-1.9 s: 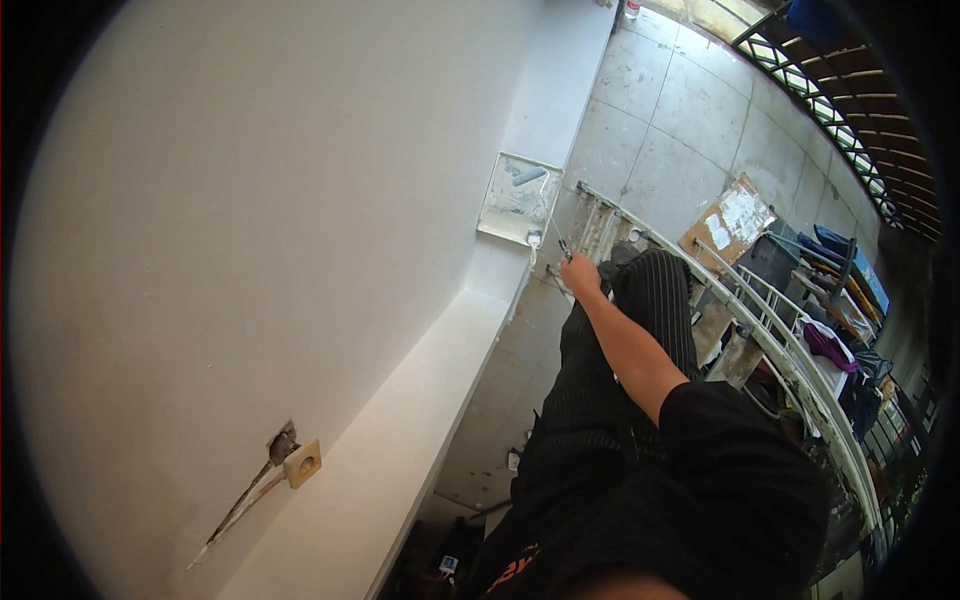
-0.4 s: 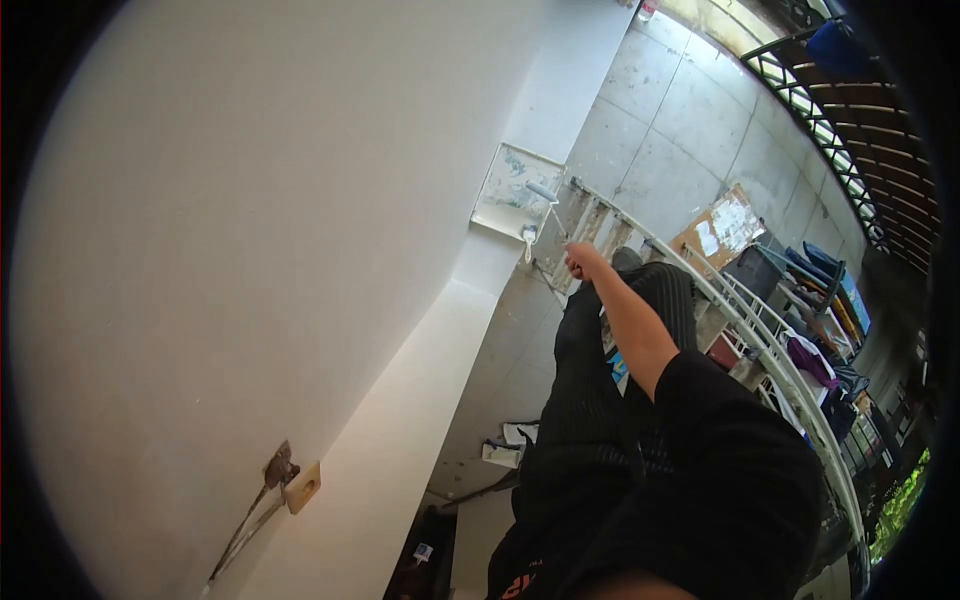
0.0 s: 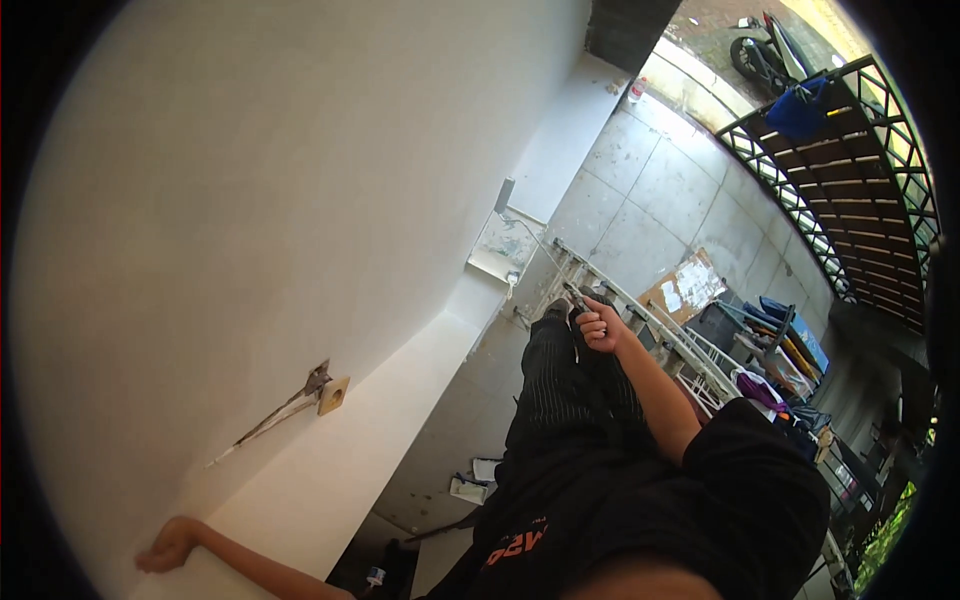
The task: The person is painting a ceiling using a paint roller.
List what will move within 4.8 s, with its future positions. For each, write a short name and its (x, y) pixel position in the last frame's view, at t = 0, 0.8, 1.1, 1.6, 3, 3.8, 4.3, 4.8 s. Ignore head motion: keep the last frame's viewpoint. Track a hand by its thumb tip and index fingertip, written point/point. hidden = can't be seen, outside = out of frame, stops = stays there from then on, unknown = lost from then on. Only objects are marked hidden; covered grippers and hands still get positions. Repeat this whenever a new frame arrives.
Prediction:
long-handled blue paint roller: (543, 250) outside hidden hidden hidden hidden hidden hidden
left hand: (150, 560)/(135, 556) (158, 518)/(142, 519) unknown
right hand: (582, 298)/(588, 310) (664, 259)/(658, 211) unknown

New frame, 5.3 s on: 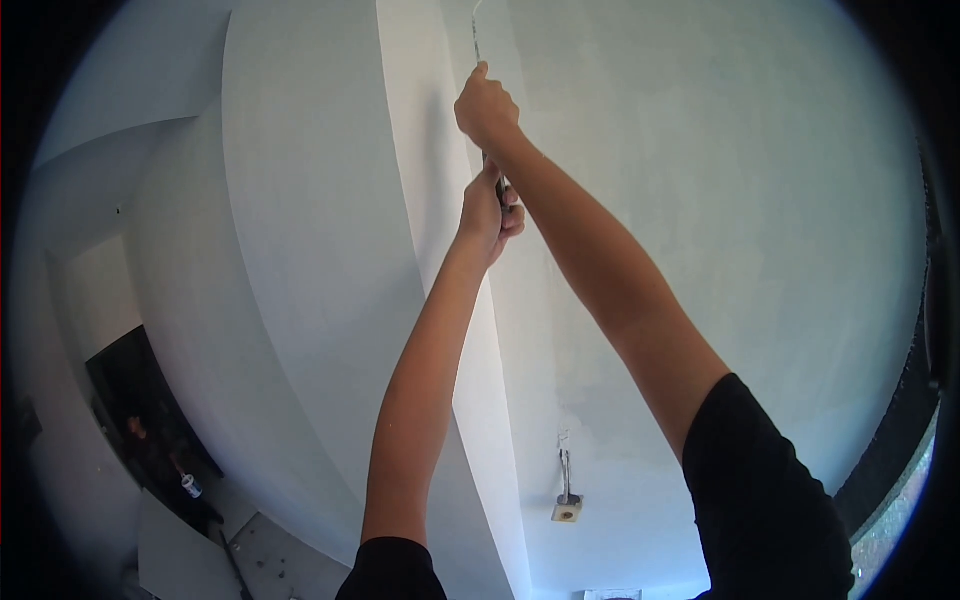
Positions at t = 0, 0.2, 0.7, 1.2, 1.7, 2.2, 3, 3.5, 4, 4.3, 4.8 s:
long-handled blue paint roller: (480, 69) (484, 64) (495, 89) (532, 94) (525, 78) (509, 66) (515, 159) (503, 136) (512, 128) (527, 239) (533, 281)
left hand: (495, 156)/(512, 179) (501, 151)/(522, 170) (509, 194)/(523, 222) (543, 187)/(553, 213) (540, 180)/(551, 212) (523, 165)/(529, 200) (534, 273)/(546, 301) (521, 246)/(530, 276) (529, 238)/(538, 270) (541, 348)/(552, 368) (545, 392)/(553, 410)
right hand: (472, 102)/(492, 71) (478, 94)/(499, 60) (486, 137)/(501, 95) (522, 127)/(538, 94) (519, 122)/(530, 84) (502, 113)/(519, 75) (515, 208)/(525, 164) (501, 184)/(516, 140) (507, 176)/(518, 132) (526, 283)/(536, 237) (531, 324)/(544, 281)

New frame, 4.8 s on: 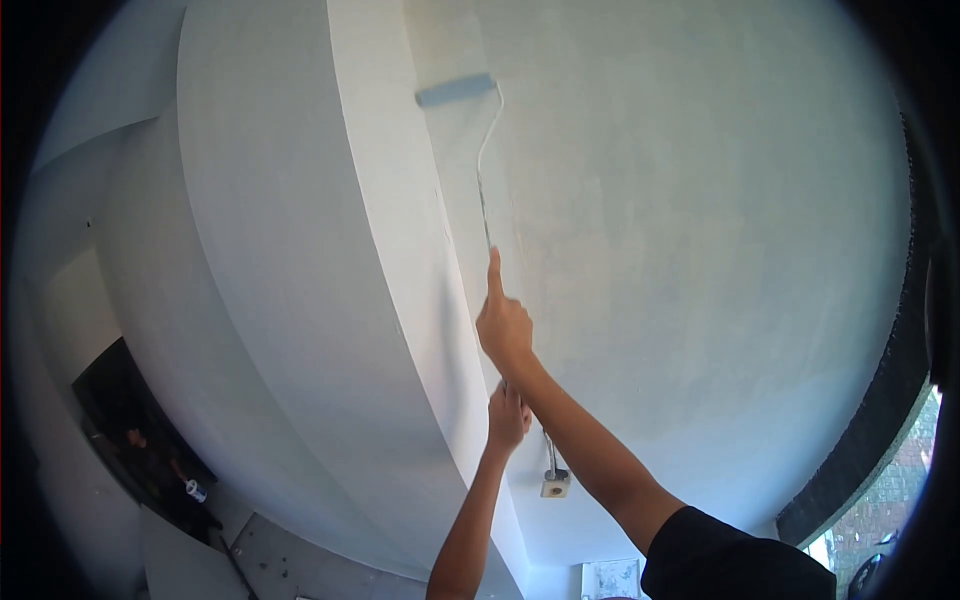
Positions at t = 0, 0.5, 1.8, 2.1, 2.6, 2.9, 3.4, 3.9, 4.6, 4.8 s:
long-handled blue paint roller: (489, 240) (484, 200) (490, 182) (458, 152) (443, 134) (460, 84) (454, 28) (442, 6) (468, 15) outside
left hand: (514, 366)/(526, 385) (515, 340)/(531, 358) (400, 309)/(383, 298) (361, 300)/(337, 287) (340, 282)/(315, 265) (353, 297)/(330, 279) (365, 304)/(346, 287) (368, 298)/(347, 282) (366, 289)/(342, 276) (368, 281)/(343, 266)
right hand: (492, 289)/(501, 238) (492, 264)/(501, 212) (522, 283)/(519, 243) (503, 250)/(507, 255) (481, 205)/(492, 227) (489, 142)/(498, 167) (487, 80)/(495, 107) (471, 46)/(479, 70) (498, 55)/(509, 82) outside/(480, 25)

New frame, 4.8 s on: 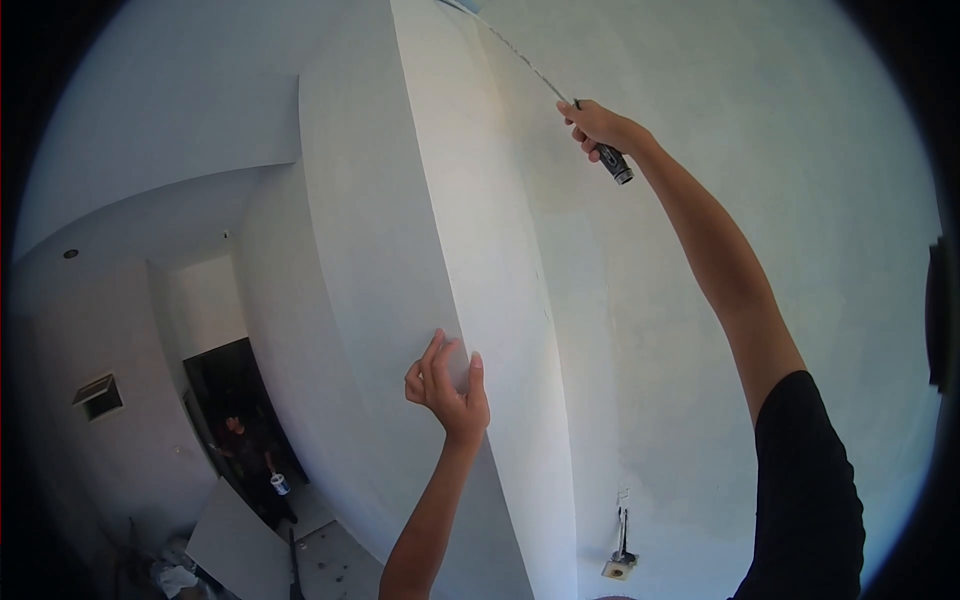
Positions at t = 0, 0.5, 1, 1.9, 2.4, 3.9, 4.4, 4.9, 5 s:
long-handled blue paint roller: (537, 72) (529, 52) (563, 169) (538, 134) (517, 145) (484, 117) (467, 200) (516, 270) (524, 283)
left hand: (469, 360)/(450, 346) (462, 349)/(440, 333) (470, 361)/(449, 346) (499, 362)/(482, 349) (502, 350)/(490, 331) (453, 326)/(446, 313) (451, 370)/(479, 369) (506, 445)/(538, 470) (517, 449)/(543, 471)
right hand: (554, 103)/(569, 127) (559, 82)/(577, 104) (608, 243)/(618, 268) (535, 159)/(545, 143) (520, 194)/(536, 170) (492, 190)/(512, 160) (463, 327)/(495, 271) (496, 245)/(523, 201) (517, 228)/(539, 189)

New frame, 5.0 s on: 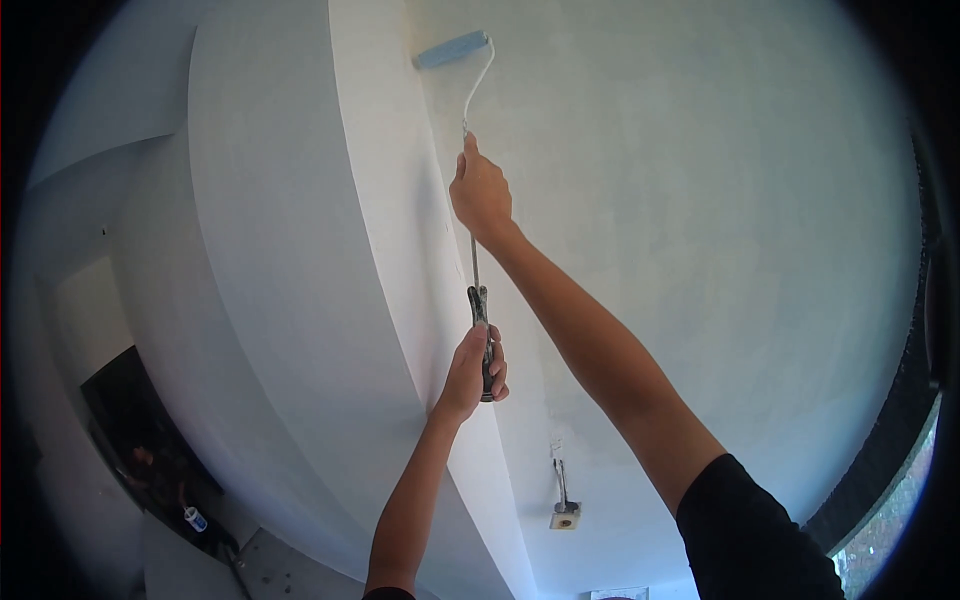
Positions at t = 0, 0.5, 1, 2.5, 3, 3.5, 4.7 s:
long-handled blue paint roller: (470, 198) (510, 255) (491, 269) (516, 452) (536, 505) (516, 492) (509, 443)
left hand: (479, 322)/(499, 341) (516, 369)/(527, 391) (505, 396)/(517, 418) (524, 544)/(532, 560) (537, 591)/outside (521, 578)/(527, 592) (521, 559)/(527, 577)
right hand: (459, 163)/(473, 138) (499, 217)/(508, 192) (485, 236)/(498, 201) (512, 426)/(523, 393) (528, 496)/(540, 467) (512, 481)/(524, 453) (515, 441)/(503, 430)

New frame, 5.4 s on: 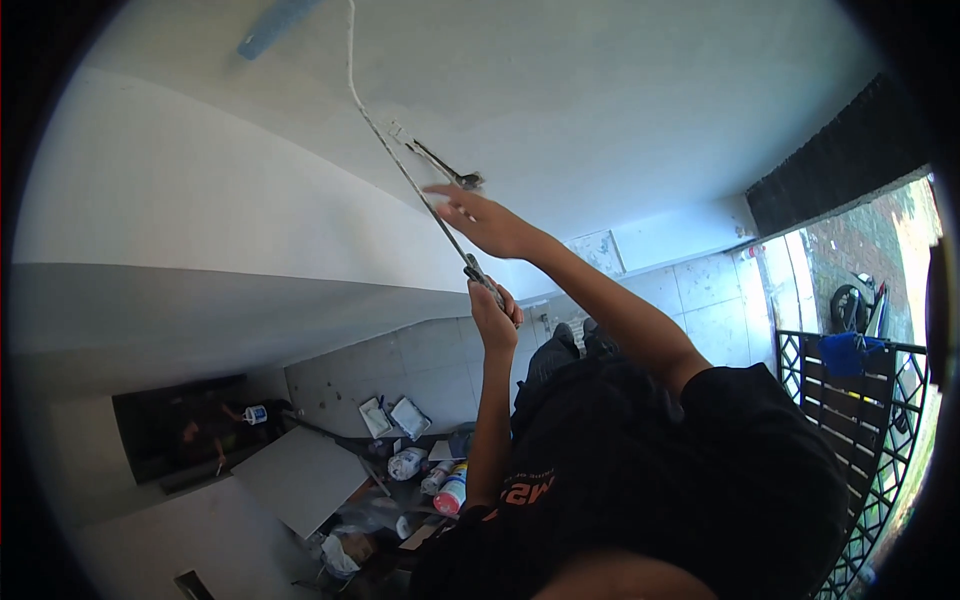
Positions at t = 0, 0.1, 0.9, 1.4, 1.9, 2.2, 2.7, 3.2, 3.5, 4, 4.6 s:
long-handled blue paint roller: (399, 165) (398, 157) (635, 286) (656, 305) (657, 289) (632, 275) (585, 260) (582, 259) (587, 261) (602, 260) (625, 258)
left hand: (471, 283)/(498, 289) (474, 286)/(505, 284) (231, 243)/(208, 242) (210, 259)/(219, 242) (198, 265)/(186, 248) (152, 286)/(151, 282) (107, 325)/(123, 309) (78, 323)/(54, 330) (100, 311)/(75, 319) (133, 295)/(146, 291) (176, 287)/(160, 282)
right hand: (444, 208)/(433, 203) (472, 244)/(466, 242) (668, 356)/(674, 353) (655, 358)/(659, 363) (659, 335)/(664, 333) (640, 308)/(641, 304) (586, 270)/(586, 264) (581, 256)/(579, 256) (595, 259)/(594, 260) (615, 283)/(615, 287) (639, 284)/(644, 284)

